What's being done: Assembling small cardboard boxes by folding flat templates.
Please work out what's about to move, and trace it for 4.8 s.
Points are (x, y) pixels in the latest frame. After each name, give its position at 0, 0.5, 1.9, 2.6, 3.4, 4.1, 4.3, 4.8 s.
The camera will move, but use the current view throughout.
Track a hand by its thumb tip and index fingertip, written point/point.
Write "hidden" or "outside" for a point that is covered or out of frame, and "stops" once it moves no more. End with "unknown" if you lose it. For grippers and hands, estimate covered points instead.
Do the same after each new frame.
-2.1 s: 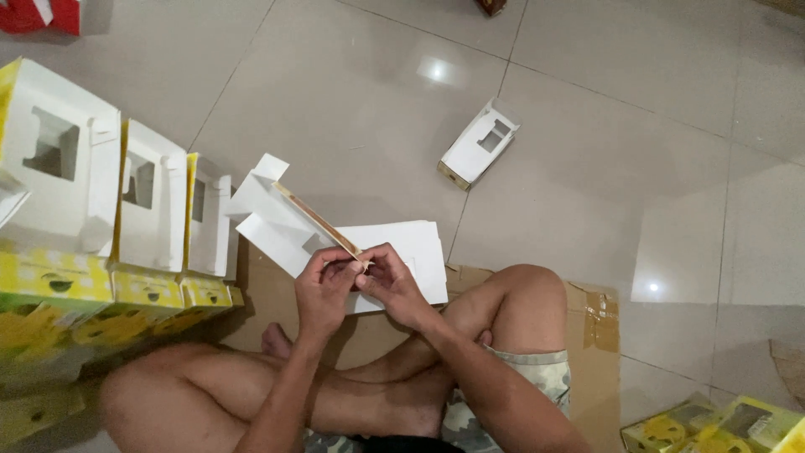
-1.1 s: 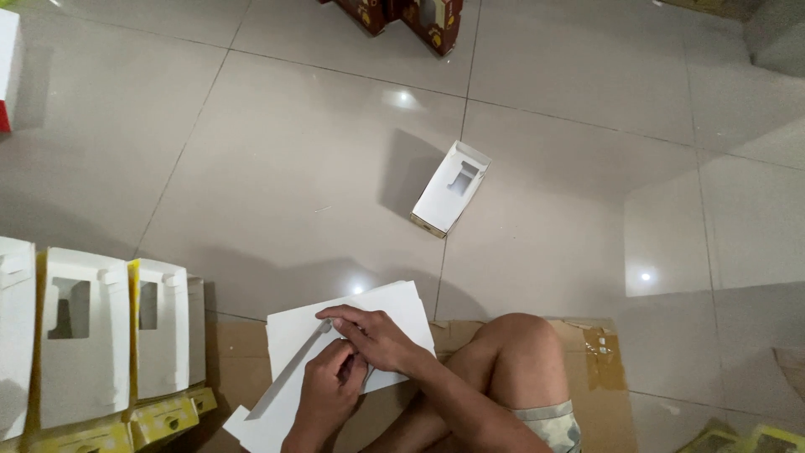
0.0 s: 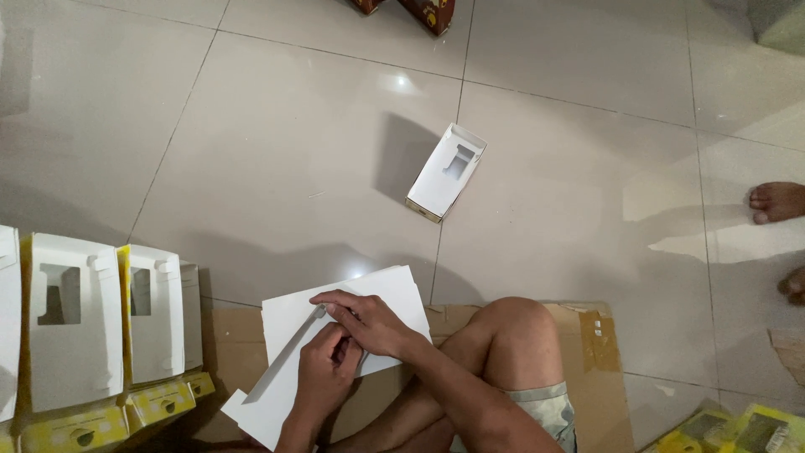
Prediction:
brown and yellow window box, folded from a template: (283, 377) (283, 378) (282, 378) (282, 378) (282, 377) (283, 377) (269, 386) (299, 367)
left hand: (356, 338)/(356, 351) (357, 339)/(355, 351) (356, 340)/(353, 354) (357, 340)/(356, 351) (356, 340)/(355, 350) (356, 340)/(354, 350) (326, 326)/(332, 317) (305, 329)/(305, 318)

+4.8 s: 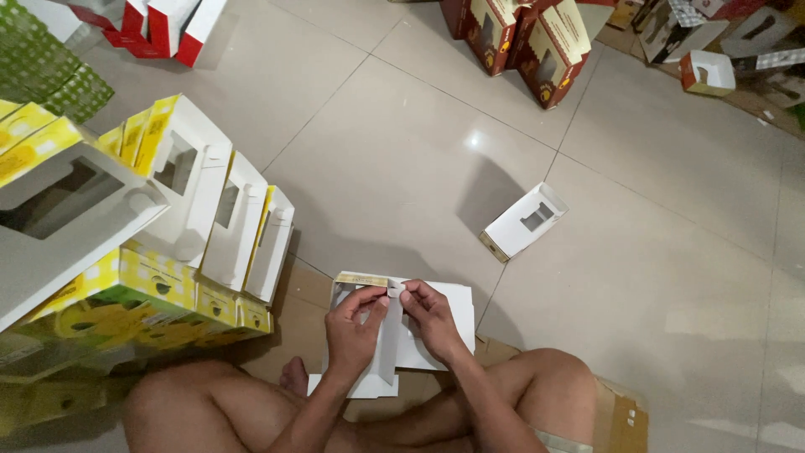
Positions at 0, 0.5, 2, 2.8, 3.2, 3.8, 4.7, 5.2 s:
brown and yellow window box, folded from a template: (367, 330) (370, 343) (347, 270) (403, 258) (408, 265) (365, 268) (347, 268) (349, 271)
left hand: (385, 298)/(386, 291) (389, 306)/(390, 299) (336, 297)/(354, 294) (352, 288)/(390, 314) (365, 306)/(369, 292) (401, 321)/(400, 322) (400, 321)/(390, 314) (385, 315)/(377, 304)
right hand: (402, 293)/(398, 297) (397, 305)/(400, 306) (400, 312)/(401, 328) (395, 307)/(389, 327) (401, 301)/(406, 301) (401, 308)/(406, 307) (395, 316)/(401, 318) (388, 332)/(392, 317)

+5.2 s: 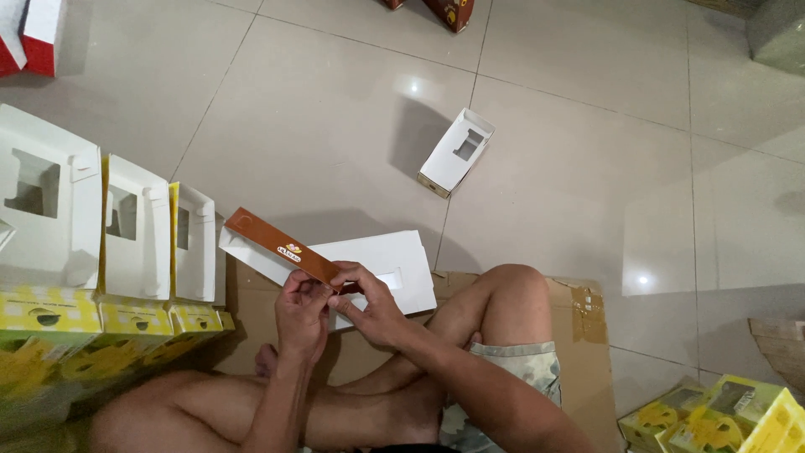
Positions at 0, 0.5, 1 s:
brown and yellow window box, folded from a template: (277, 252) (286, 285) (330, 304)
left hand: (330, 284)/(320, 275) (336, 281)/(344, 285) (335, 280)/(333, 273)
right hand: (331, 299)/(332, 283) (348, 272)/(335, 249) (349, 275)/(350, 269)

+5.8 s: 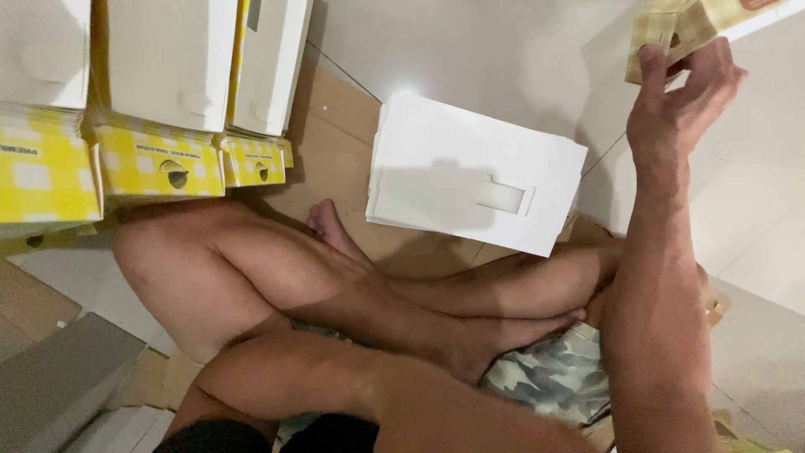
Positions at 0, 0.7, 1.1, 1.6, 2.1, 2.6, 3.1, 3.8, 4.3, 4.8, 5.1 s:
brown and yellow window box, folded from a template: hidden (620, 80) (656, 90) (650, 109) (688, 147) (745, 198) stops
assembled window box with white interior: (704, 25) outside (749, 87) (717, 110) (737, 151) (763, 201) stops
white box template with brown printed sides: (475, 174) (475, 174) (475, 174) (475, 174) (475, 174) (471, 181) (446, 196) (444, 214) (438, 215) (446, 230) (446, 218)
right hand: (652, 57)/(665, 77) (573, 125)/(580, 115) (566, 134)/(550, 140) (518, 171)/(507, 133) (626, 136)/(600, 102) (542, 206)/(563, 207) (464, 223)/(504, 195) (540, 228)/(570, 156) (475, 189)/(482, 194) (480, 274)/(493, 255) (482, 231)/(494, 207)

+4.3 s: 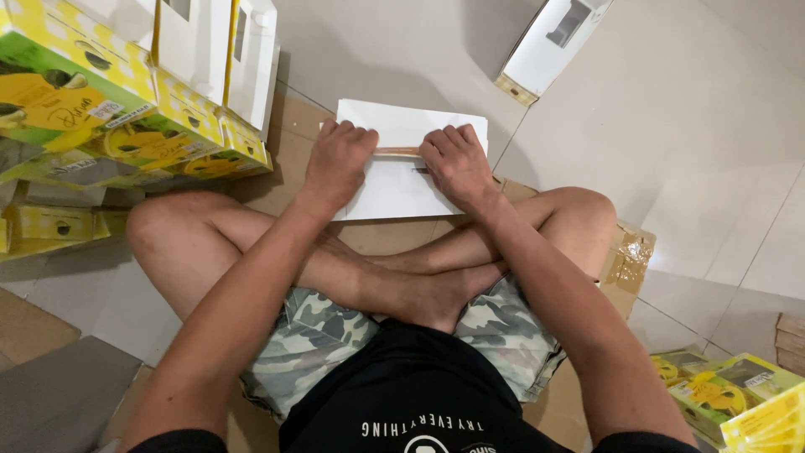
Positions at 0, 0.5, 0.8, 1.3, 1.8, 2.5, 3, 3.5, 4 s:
white box template with brown printed sides: (398, 180) (403, 180) (403, 176) (407, 174) (429, 106) (424, 94) (396, 77) (369, 114) (363, 116)
left hand: (361, 153)/(367, 154) (369, 220)/(376, 199) (367, 181)/(378, 167) (421, 203)/(416, 160) (377, 140)/(381, 119) (370, 134)/(356, 124) (418, 175)/(417, 171) (415, 191)/(408, 176) (422, 177)/(418, 157)
right hand: (422, 154)/(427, 156) (436, 215)/(443, 197) (434, 187)/(438, 163) (466, 160)/(455, 143) (447, 150)/(450, 137) (405, 158)/(420, 133) (427, 159)/(440, 156) (419, 183)/(423, 186) (414, 195)/(435, 169)

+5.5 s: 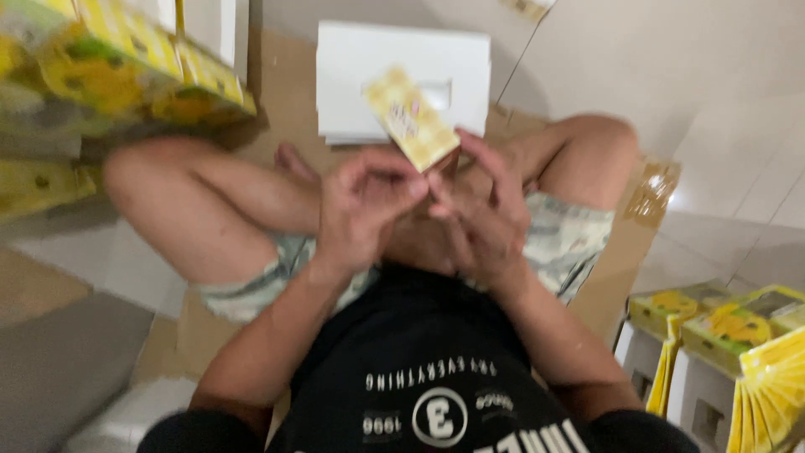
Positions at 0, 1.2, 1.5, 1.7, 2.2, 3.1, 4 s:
white box template with brown printed sides: (410, 120) (380, 144) (430, 113) (423, 118) (410, 110) (346, 75) (401, 144)
left hand: (425, 177)/(418, 155) (355, 127)/(402, 138) (389, 138)/(400, 114) (387, 137)/(378, 118) (409, 154)/(393, 135) (409, 148)/(400, 131) (426, 156)/(422, 142)
right hand: (437, 206)/(443, 170) (414, 186)/(397, 205) (429, 141)/(427, 167) (420, 151)/(417, 156) (425, 149)/(446, 142) (421, 161)/(416, 148) (457, 151)/(447, 147)

